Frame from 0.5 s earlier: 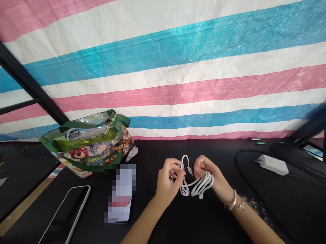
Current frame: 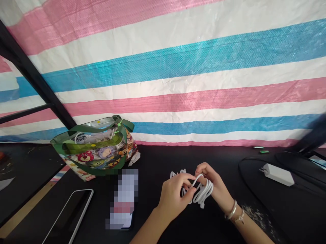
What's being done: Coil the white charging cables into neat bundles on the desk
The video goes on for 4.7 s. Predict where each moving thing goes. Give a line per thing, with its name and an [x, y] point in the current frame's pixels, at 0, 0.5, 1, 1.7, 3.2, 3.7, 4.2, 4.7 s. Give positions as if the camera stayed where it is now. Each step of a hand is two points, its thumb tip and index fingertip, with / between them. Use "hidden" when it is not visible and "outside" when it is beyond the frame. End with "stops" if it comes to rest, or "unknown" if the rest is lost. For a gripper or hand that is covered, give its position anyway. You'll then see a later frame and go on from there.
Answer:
white charging cable: [202, 190] [204, 195] [201, 191] [194, 190] [193, 184] [193, 185] [193, 186] [190, 181]
left hand: [190, 186]/[195, 181] [200, 193]/[198, 179] [205, 206]/[206, 187] [199, 193]/[204, 187] [188, 183]/[193, 181] [186, 181]/[191, 180] [186, 182]/[191, 180] [180, 178]/[187, 177]
right hand: [195, 172]/[195, 176] [199, 175]/[185, 172] [191, 176]/[183, 172] [194, 182]/[185, 181] [196, 169]/[193, 181] [197, 171]/[192, 181] [197, 174]/[192, 181] [201, 171]/[198, 171]

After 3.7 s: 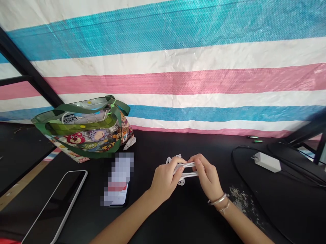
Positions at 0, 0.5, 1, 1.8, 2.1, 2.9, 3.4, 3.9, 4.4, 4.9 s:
white charging cable: [187, 169] [187, 170] [184, 166] [192, 179] [193, 178] [191, 175] [188, 172] [191, 175] [189, 174] [181, 163]
left hand: [181, 165]/[186, 164] [180, 166]/[185, 165] [175, 162]/[181, 161] [185, 172]/[191, 171] [185, 172]/[186, 165] [186, 169]/[190, 160] [185, 165]/[192, 164] [185, 169]/[191, 164] [184, 167]/[192, 168] [176, 159]/[184, 156]
right hand: [194, 156]/[187, 166] [193, 159]/[186, 165] [195, 157]/[192, 156] [190, 158]/[191, 162] [188, 162]/[190, 167] [188, 167]/[182, 168] [184, 166]/[181, 169] [186, 166]/[183, 170] [186, 168]/[187, 172] [185, 167]/[178, 165]

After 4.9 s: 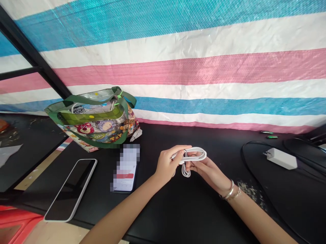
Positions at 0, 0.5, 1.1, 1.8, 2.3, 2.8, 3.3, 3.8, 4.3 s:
left hand: [183, 150]/[192, 148] [180, 150]/[189, 148] [184, 152]/[192, 150] [185, 152]/[186, 152] [181, 151]/[184, 148] [180, 151]/[183, 148] [182, 152]/[185, 151] [179, 149]/[181, 147] [187, 151]/[185, 142]
right hand: [193, 158]/[185, 156] [189, 159]/[186, 154] [189, 161]/[185, 158] [191, 160]/[190, 153] [190, 158]/[187, 155] [188, 159]/[191, 165] [190, 161]/[187, 165] [190, 160]/[189, 165] [196, 160]/[194, 163]

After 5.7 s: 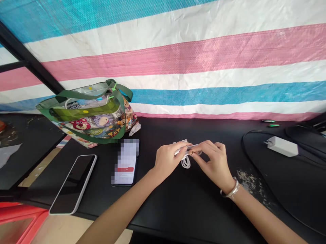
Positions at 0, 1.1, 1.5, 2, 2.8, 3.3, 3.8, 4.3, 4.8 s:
white charging cable: [187, 149] [190, 148] [189, 148] [187, 149] [191, 151] [194, 150] [193, 148] [197, 151] [200, 151]
left hand: [182, 147]/[190, 145] [186, 148]/[190, 146] [186, 147]/[190, 147] [184, 147]/[189, 147] [189, 151]/[192, 151] [187, 147]/[191, 149] [184, 145]/[188, 142] [186, 148]/[190, 146] [189, 152]/[193, 147]
right hand: [191, 148]/[190, 154] [188, 149]/[190, 154] [187, 149]/[189, 152] [189, 149]/[189, 152] [187, 151]/[186, 148] [194, 145]/[187, 144] [200, 140]/[192, 144] [201, 138]/[195, 149] [204, 137]/[201, 144]

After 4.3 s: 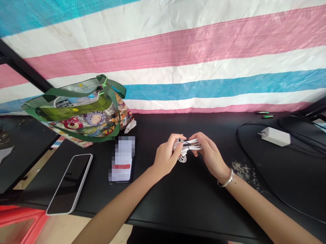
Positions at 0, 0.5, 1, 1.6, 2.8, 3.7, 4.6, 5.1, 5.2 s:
white charging cable: [188, 145] [191, 145] [196, 150] [193, 152] [194, 157] stops
white charging cable: [182, 155] [182, 155] [182, 155] [182, 150] [182, 148] [189, 142] stops
left hand: [180, 143]/[185, 141] [184, 147]/[188, 141] [178, 142]/[185, 145] [176, 145]/[185, 147] [189, 163]/[185, 151] [194, 155]/[192, 146] [186, 145]/[184, 142] [186, 144]/[182, 146] [186, 144]/[181, 145]
right hand: [195, 132]/[190, 143] [198, 131]/[195, 139] [188, 132]/[193, 141] [182, 136]/[183, 140] [191, 133]/[191, 136] [192, 138]/[189, 138] [187, 143]/[187, 146] stops

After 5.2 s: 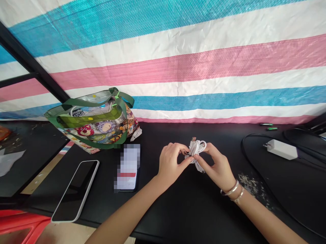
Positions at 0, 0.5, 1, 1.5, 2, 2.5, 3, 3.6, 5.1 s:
left hand: [192, 154]/[187, 154] [191, 154]/[185, 156] [193, 153]/[185, 161] [190, 153]/[188, 153] [192, 153]/[186, 157] [186, 151]/[187, 158] stops

